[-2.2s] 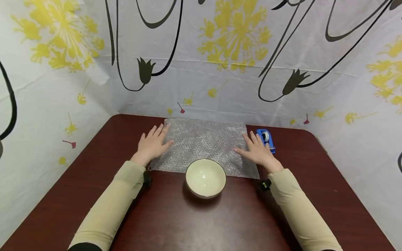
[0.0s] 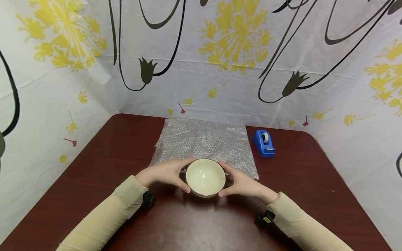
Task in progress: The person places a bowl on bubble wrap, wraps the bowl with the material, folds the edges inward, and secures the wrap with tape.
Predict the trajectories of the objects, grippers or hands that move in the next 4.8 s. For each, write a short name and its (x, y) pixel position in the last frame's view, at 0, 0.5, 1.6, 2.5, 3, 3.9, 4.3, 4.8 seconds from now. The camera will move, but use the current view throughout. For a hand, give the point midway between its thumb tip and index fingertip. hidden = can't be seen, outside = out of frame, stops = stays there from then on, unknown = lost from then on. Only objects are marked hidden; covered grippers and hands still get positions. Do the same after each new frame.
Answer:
cream bowl with dark rim: (205, 178) (205, 177) (208, 139) (206, 134) (207, 137) stops
left hand: (198, 174) (198, 174) (200, 137) (200, 133) (200, 135) stops
right hand: (221, 177) (221, 175) (222, 139) (220, 133) (220, 136) (226, 135) (242, 126) (244, 126)

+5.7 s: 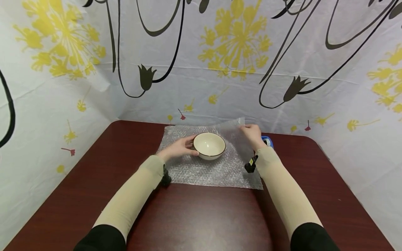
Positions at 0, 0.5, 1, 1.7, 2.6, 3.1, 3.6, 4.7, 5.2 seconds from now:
bubble wrap sheet: (207, 160) (208, 160) (203, 160) (202, 160) (201, 159) (202, 160) (202, 159) (201, 159) (199, 156)
right hand: (243, 127) (225, 127) (213, 148) (212, 154) (212, 154) (211, 146) (240, 151) (236, 172) (236, 167)

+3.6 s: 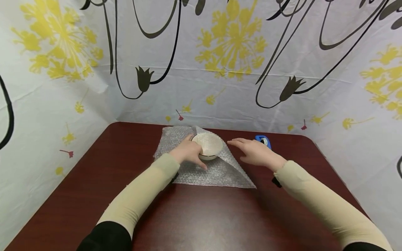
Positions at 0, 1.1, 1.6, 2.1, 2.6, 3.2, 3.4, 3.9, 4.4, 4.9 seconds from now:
bubble wrap sheet: (200, 159) (199, 159) (196, 156) (193, 154) (191, 153) (191, 153) (190, 153) (186, 155) stops
left hand: (205, 165) (205, 165) (205, 165) (205, 165) (201, 163) (199, 160) (204, 158) (193, 140) (181, 129) (178, 129)
right hand: (237, 150) (234, 171) (234, 167) (227, 151) (222, 138) (218, 138) (217, 141) (215, 150) (215, 154) (215, 155)

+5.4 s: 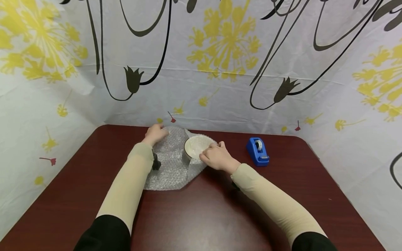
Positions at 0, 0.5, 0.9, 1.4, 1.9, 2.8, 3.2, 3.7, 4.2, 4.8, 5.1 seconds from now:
bubble wrap sheet: (178, 157) (176, 157) (178, 157) (184, 159) (187, 161) (189, 161) (187, 161) (183, 160) (183, 160) (186, 160) (191, 160)
left hand: (169, 128) (175, 123) (189, 127) (201, 139) (207, 151) (205, 156) (204, 147) (161, 146) (162, 162) (175, 163) (186, 166)
right hand: (208, 158) (208, 158) (208, 158) (208, 158) (208, 158) (205, 161) (207, 166) (208, 169) (205, 168) stops

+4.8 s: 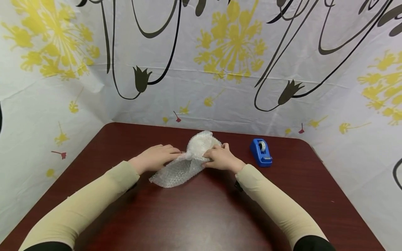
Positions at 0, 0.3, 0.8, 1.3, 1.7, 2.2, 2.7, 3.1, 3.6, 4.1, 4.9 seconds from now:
bubble wrap sheet: (191, 158) (196, 158) (204, 150) (204, 148) (206, 148) (206, 148) (204, 147) (205, 147) stops
left hand: (180, 161) (191, 164) (202, 159) (200, 150) (200, 148) (207, 145) (206, 157) (206, 163) stops
right hand: (209, 165) (208, 165) (207, 160) (210, 165) (211, 158) (210, 155) (212, 153) (209, 152) (209, 154) (261, 143) (269, 154)

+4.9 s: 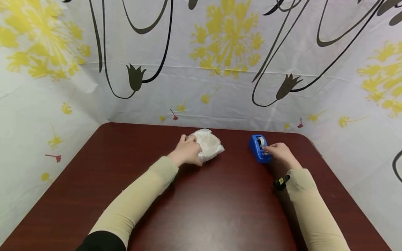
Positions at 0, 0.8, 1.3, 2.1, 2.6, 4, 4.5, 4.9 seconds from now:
strip of clear tape: (264, 147) (263, 150) (264, 150) (266, 153) (268, 159) (220, 141) (205, 148) (204, 149)
right hand: (268, 151) (269, 150) (272, 151) (274, 158) (272, 164) (227, 141) (210, 147) (211, 148)

